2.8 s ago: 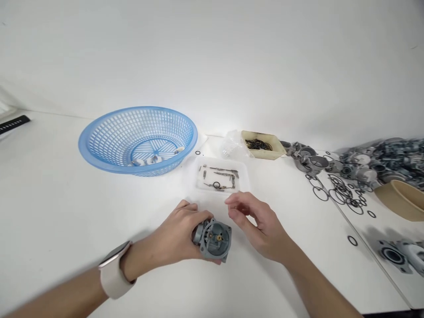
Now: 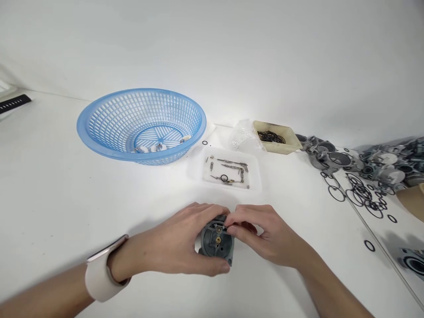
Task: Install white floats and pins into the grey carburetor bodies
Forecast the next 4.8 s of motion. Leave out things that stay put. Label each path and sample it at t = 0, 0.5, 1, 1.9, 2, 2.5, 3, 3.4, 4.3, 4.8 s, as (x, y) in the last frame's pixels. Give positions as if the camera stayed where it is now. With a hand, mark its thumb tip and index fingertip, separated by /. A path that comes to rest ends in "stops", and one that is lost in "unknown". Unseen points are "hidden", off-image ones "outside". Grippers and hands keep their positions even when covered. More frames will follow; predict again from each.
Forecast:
thin metal float pin: (221, 226) (225, 235) (227, 237) (234, 242) (234, 241) (238, 239) (241, 237) (244, 235) (233, 240) (230, 244)
left hand: (221, 268)/(229, 231) (225, 283)/(237, 243) (225, 283)/(239, 241) (207, 277)/(227, 209) (213, 287)/(227, 211) (226, 275)/(236, 242) (229, 277)/(234, 245) (224, 271)/(232, 236) (224, 260)/(230, 236) (227, 263)/(228, 234)
right hand: (230, 227)/(227, 233) (233, 240)/(221, 237) (234, 240)/(224, 240) (242, 248)/(241, 255) (244, 245)/(241, 249) (235, 251)/(237, 260) (235, 251)/(238, 264) (252, 230)/(256, 240) (238, 238)/(238, 245) (234, 238)/(235, 243)

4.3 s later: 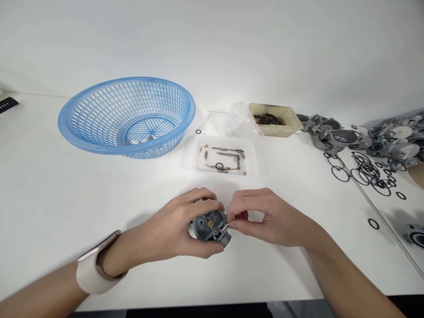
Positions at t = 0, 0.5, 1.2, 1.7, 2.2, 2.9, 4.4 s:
thin metal float pin: (225, 227) (222, 231) (220, 225) (219, 221) (216, 220) (215, 218) (241, 187)
left hand: (218, 245)/(224, 223) (222, 248)/(222, 221) (225, 249)/(210, 219) (215, 230)/(208, 216) (208, 228)/(207, 216) (210, 226)/(206, 214) (210, 236)/(217, 212)
right hand: (230, 225)/(230, 231) (226, 224)/(228, 230) (227, 236)/(223, 218) (221, 236)/(218, 217) (225, 231)/(221, 220) (225, 226)/(221, 219) (244, 183)/(243, 190)

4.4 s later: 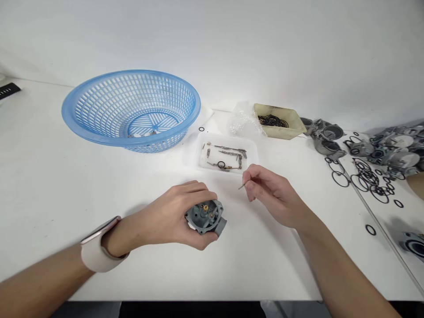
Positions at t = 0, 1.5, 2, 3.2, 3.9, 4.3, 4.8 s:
grey carburetor body: (205, 216) (203, 204) stops
thin metal float pin: (243, 185) (299, 182) (231, 183) (229, 186) (218, 209) (217, 205) (217, 200)
white horseshoe-shaped float: hidden hidden hidden hidden (191, 165) (196, 192) (196, 198)
left hand: (209, 232)/(218, 209) (217, 218)/(205, 191) (191, 168)/(186, 152) (145, 90)/(151, 102) (187, 170)/(200, 150) (194, 193)/(202, 177) (192, 203)/(201, 186)
right hand: (247, 180)/(245, 188) (286, 182)/(283, 192) (239, 180)/(234, 187) (240, 182)/(235, 189) (227, 204)/(221, 209) (229, 187)/(225, 196) (223, 190)/(220, 200)

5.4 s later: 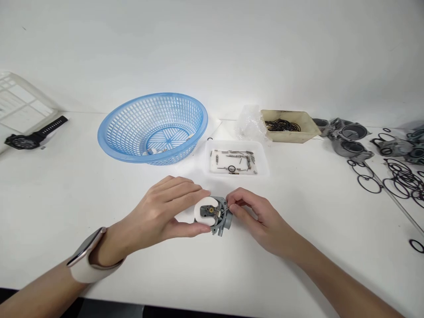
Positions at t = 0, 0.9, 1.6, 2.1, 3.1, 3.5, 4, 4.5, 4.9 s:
thin metal float pin: (227, 206) (226, 212) (226, 213) (222, 208) stops
left hand: (209, 224)/(211, 198) (212, 217)/(225, 199) (216, 222)/(221, 203) (214, 222)/(221, 202) (210, 221)/(218, 200) (207, 218)/(220, 200) (209, 218)/(219, 200) stops
right hand: (231, 203)/(231, 212) (235, 205)/(235, 215) (230, 204)/(231, 214) (226, 198)/(227, 206) (217, 220)/(218, 200) (217, 220)/(218, 201) (216, 220)/(219, 202) (217, 220)/(218, 202) (217, 224)/(218, 205)

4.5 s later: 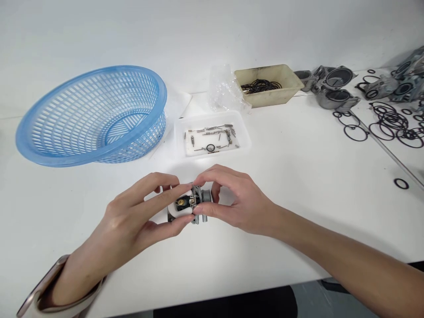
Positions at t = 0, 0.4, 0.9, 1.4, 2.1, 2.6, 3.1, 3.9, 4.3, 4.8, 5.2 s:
grey carburetor body: (189, 204) (190, 204) (189, 205) (187, 204) (186, 203) (185, 202) (186, 201) (186, 201) (185, 202) (187, 203) (186, 213)
thin metal float pin: (194, 198) (195, 199) (195, 201) (193, 200) (191, 195) (192, 198) (192, 197) (194, 197) (194, 197) (195, 187) hidden
white horseshoe-shaped float: (180, 204) (180, 204) (181, 206) (179, 203) (179, 199) (178, 201) (179, 200) (180, 201) (179, 200) (182, 194) (180, 198)
left hand: (184, 210)/(192, 188) (185, 213)/(189, 189) (189, 218)/(192, 193) (185, 212)/(191, 187) (189, 214)/(191, 183) (189, 213)/(193, 187) (189, 214)/(190, 187) (189, 216)/(189, 187) (190, 214)/(192, 187) (196, 218)/(194, 178) (193, 224)/(190, 183)
right hand: (193, 211)/(192, 191) (195, 215)/(192, 194) (195, 216)/(192, 196) (194, 211)/(191, 193) (190, 194)/(192, 195) (191, 212)/(190, 194) (194, 206)/(190, 192) (193, 209)/(191, 193) (196, 209)/(190, 192) (196, 205)/(191, 180) (192, 245)/(188, 198)

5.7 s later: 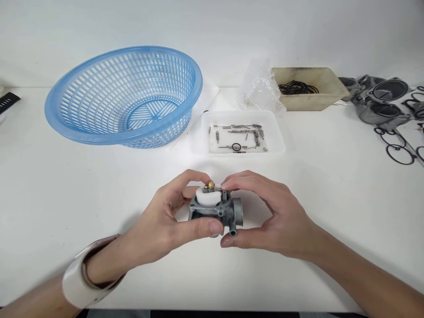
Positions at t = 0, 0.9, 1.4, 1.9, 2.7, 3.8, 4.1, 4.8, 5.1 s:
grey carburetor body: (215, 211) (216, 211) (218, 215) (218, 216) stops
thin metal float pin: hidden (227, 202) (229, 210) (229, 212) stops
white horseshoe-shaped float: (208, 195) (211, 207) (213, 213) (212, 216) stops
left hand: (223, 226)/(214, 189) (225, 231)/(222, 185) (226, 230)/(225, 187) (226, 234)/(227, 189) (225, 235)/(225, 190) (228, 240)/(222, 199) stops
right hand: (218, 249)/(221, 196) (233, 221)/(228, 189) (229, 220)/(228, 206) (234, 220)/(228, 207) (235, 224)/(226, 214) (236, 224)/(230, 216) stops

